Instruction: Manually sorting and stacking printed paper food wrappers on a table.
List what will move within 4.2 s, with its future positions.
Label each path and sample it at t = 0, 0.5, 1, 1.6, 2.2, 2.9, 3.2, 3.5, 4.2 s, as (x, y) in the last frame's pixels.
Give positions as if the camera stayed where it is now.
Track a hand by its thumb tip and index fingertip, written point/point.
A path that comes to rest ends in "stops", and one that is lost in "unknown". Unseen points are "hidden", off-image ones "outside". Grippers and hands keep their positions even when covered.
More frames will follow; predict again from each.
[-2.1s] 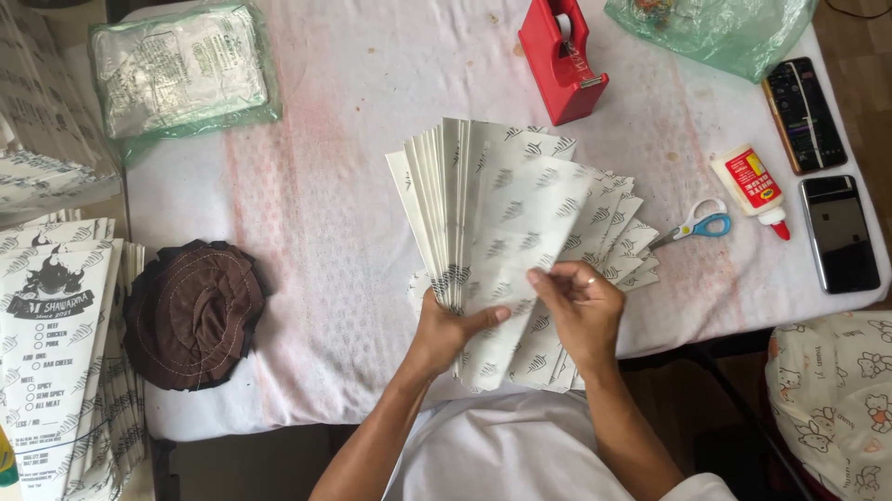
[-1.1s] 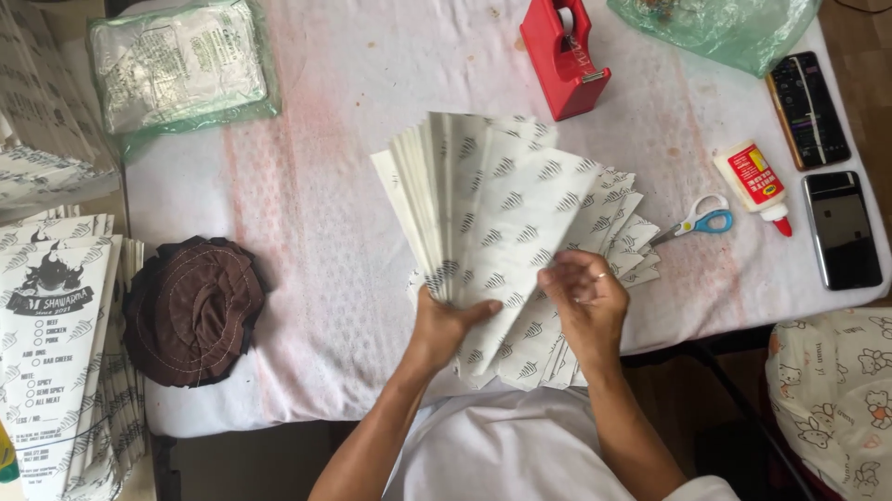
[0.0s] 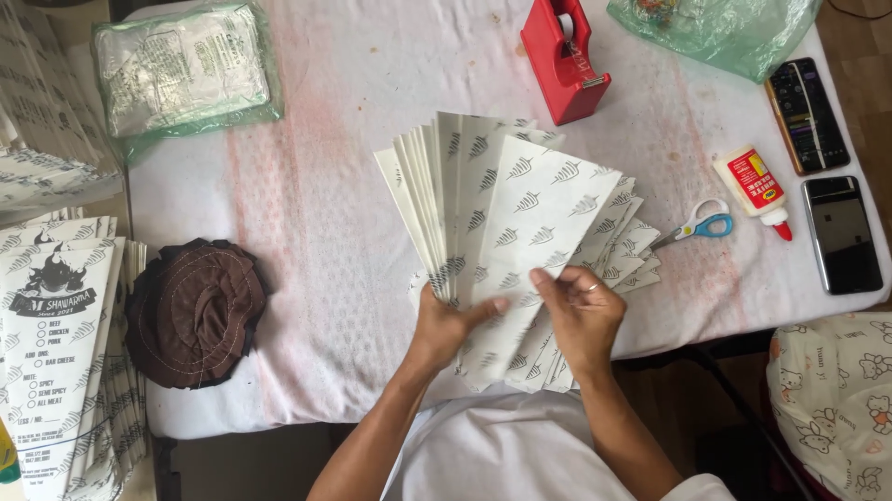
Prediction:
stack of printed paper wrappers: (446, 223) (453, 223) (396, 199) (378, 200) stops
printed paper wrapper: (532, 250) (516, 245) (565, 250) (536, 252) (558, 240) (534, 268) (527, 266) (516, 282) (599, 298)
left hand: (510, 300)/(488, 260) (511, 302)/(492, 272) (390, 250)/(383, 239) (507, 276)/(483, 303) (494, 261)/(493, 249) (490, 287)/(477, 273) (470, 263)/(457, 266) (490, 278)/(459, 272) (444, 250)/(415, 261)
right hand: (538, 275)/(548, 279) (542, 270)/(555, 266) (573, 259)/(589, 260) (539, 272)/(557, 265) (617, 243)/(626, 227) (673, 246)/(609, 254) (609, 272)/(611, 266) (593, 265)/(620, 211) (699, 274)/(705, 266)

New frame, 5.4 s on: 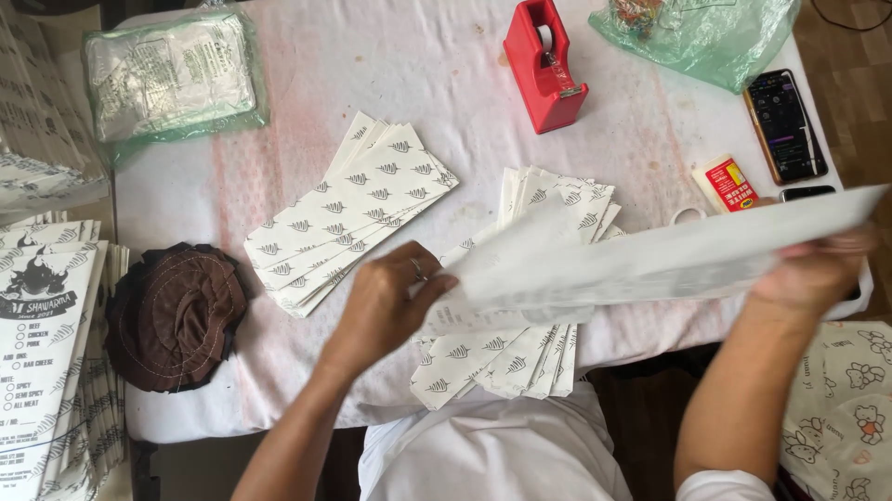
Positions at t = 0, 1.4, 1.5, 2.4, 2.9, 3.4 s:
printed paper wrapper: (655, 257) (503, 271) (501, 272) (481, 290) hidden hidden
printed paper wrapper: hidden hidden hidden (371, 206) (489, 261) (496, 299)
left hand: (456, 277)/(437, 284) (516, 330)/(467, 227) (517, 333)/(468, 225) (358, 238)/(359, 228) (440, 276)/(432, 273) (459, 295)/(446, 288)
right hand: (788, 242)/(791, 234) (459, 369)/(471, 346) (441, 370)/(452, 347) (527, 347)/(529, 346) (611, 226)/(571, 195) (579, 270)/(583, 249)

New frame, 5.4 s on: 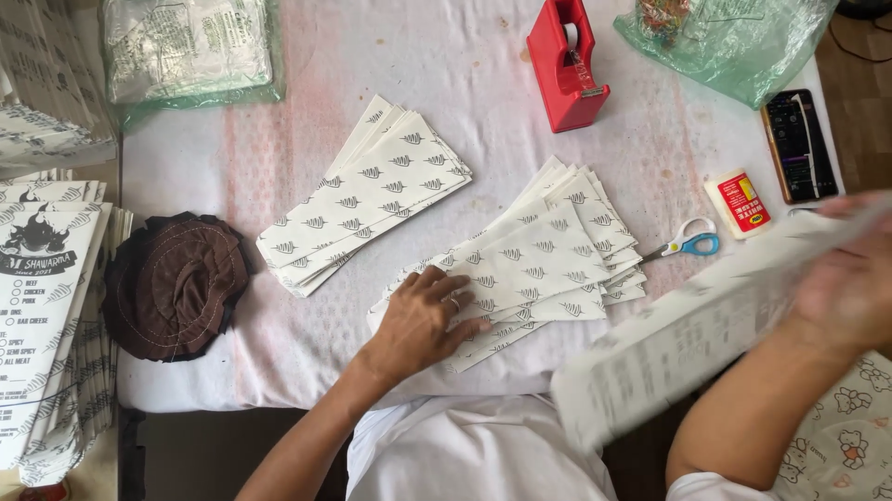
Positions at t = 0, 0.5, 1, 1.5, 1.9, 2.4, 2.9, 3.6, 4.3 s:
printed paper wrapper: hidden (515, 295) (496, 282) (498, 287) hidden hidden hidden hidden hidden
printed paper wrapper: hidden hidden (388, 192) (423, 180) (509, 265) (624, 271) (531, 279) (657, 255) (498, 280)
left hand: (480, 315)/(466, 298) (371, 230)/(359, 200) (367, 224)/(366, 218) (374, 208)/(380, 212) (453, 284)/(444, 272) (440, 249)/(443, 245) (459, 265)/(450, 277) (441, 257)/(434, 261) (383, 249)/(368, 225)

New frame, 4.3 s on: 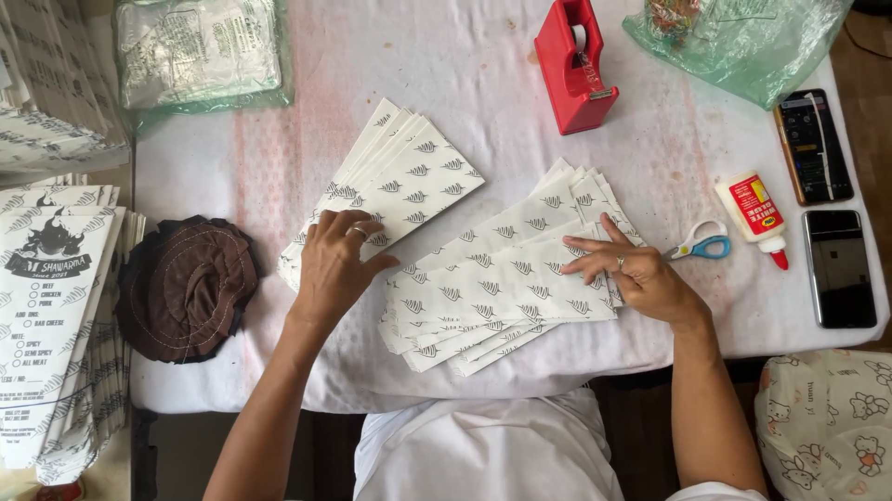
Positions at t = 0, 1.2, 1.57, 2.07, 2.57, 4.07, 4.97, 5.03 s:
printed paper wrapper: (397, 195) (516, 279) (628, 276) (569, 265) (703, 273) (506, 303) hidden hidden
printed paper wrapper: hidden hidden hidden hidden hidden (507, 240) (536, 257) (556, 285)
left hand: (390, 252)/(375, 227) (452, 295)/(420, 285) (485, 299)/(477, 299) (457, 294)/(462, 246) (466, 314)/(462, 312) (441, 279)/(420, 270) (437, 258)/(435, 256) (431, 257)/(430, 255)
right hand: (596, 263)/(586, 285) (619, 267)/(638, 241) (763, 239)/(772, 238) (670, 237)/(697, 220) outside (631, 252)/(597, 163) (657, 287)/(672, 266) (704, 296)/(728, 270)

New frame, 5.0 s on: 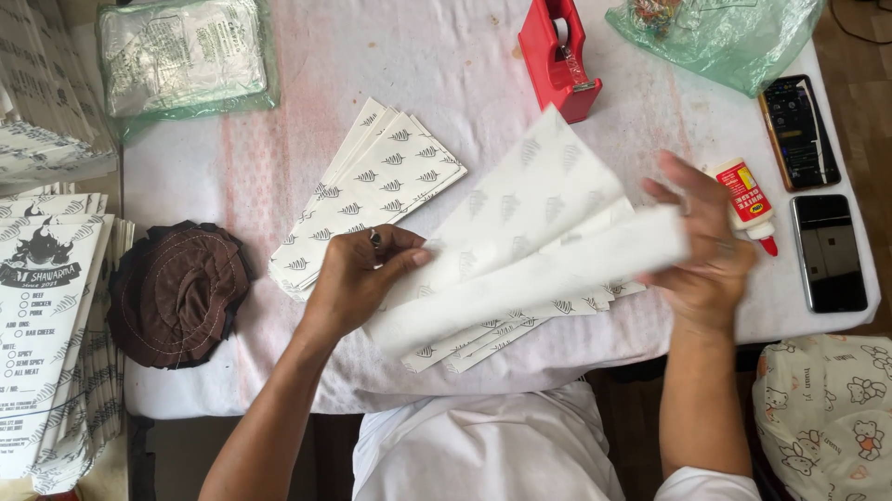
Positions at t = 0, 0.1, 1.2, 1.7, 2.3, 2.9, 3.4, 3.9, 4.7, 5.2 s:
printed paper wrapper: (523, 250) (543, 278) (493, 282) hidden hidden hidden hidden hidden hidden hidden
printed paper wrapper: hidden hidden (380, 176) (471, 280) (507, 276) (492, 279) hidden hidden hidden hidden
printed paper wrapper: hidden hidden hidden hidden (300, 172) (473, 197) (501, 265) (491, 282) hidden hidden
printed paper wrapper: hidden hidden hidden hidden hidden hidden hidden (382, 192) (481, 253) (548, 315)
left hand: (425, 255)/(424, 253) (419, 254)/(418, 253) (311, 246)/(303, 244) (396, 299)/(374, 275) (223, 195)/(219, 192) (388, 255)/(384, 240) (487, 333)/(480, 305) (366, 236)/(362, 227) (436, 280)/(420, 268) (437, 258)/(416, 261)
right hand: (643, 276)/(657, 255) (689, 284)/(712, 256) (589, 255)/(572, 271) (576, 265)/(597, 242) (617, 245)/(622, 230) (589, 249)/(578, 274) (601, 234)/(581, 220) (555, 281)/(553, 270) (621, 237)/(587, 158) (698, 303)/(673, 272)

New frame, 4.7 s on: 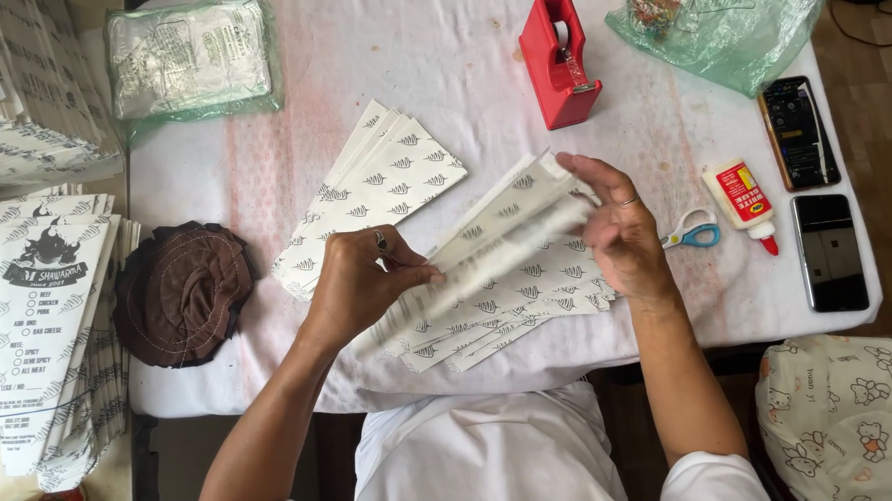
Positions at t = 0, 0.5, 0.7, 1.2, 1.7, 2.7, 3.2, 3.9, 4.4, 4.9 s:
printed paper wrapper: (481, 250) (548, 312) (630, 355) (552, 290) (655, 246) (492, 284) (499, 296) hidden hidden hidden
printed paper wrapper: hidden hidden hidden hidden hidden (387, 209) (506, 244) (633, 261) (542, 266) (720, 150)
left hand: (437, 277)/(421, 266) (437, 256)/(418, 260) (458, 256)/(464, 257) (462, 312)/(467, 289) (454, 289)/(451, 295) (357, 231)/(351, 228) (432, 295)/(418, 289) (424, 264)/(451, 267) (390, 288)/(393, 281) (421, 330)/(450, 309)
right hand: (620, 234)/(586, 157) (696, 297)/(672, 267) (762, 243)/(781, 237) (642, 234)/(673, 217) outside/(879, 183) (596, 289)/(579, 271) (562, 249)/(628, 173) (782, 218)/(779, 226) (653, 218)/(680, 235) (856, 192)/(881, 193)

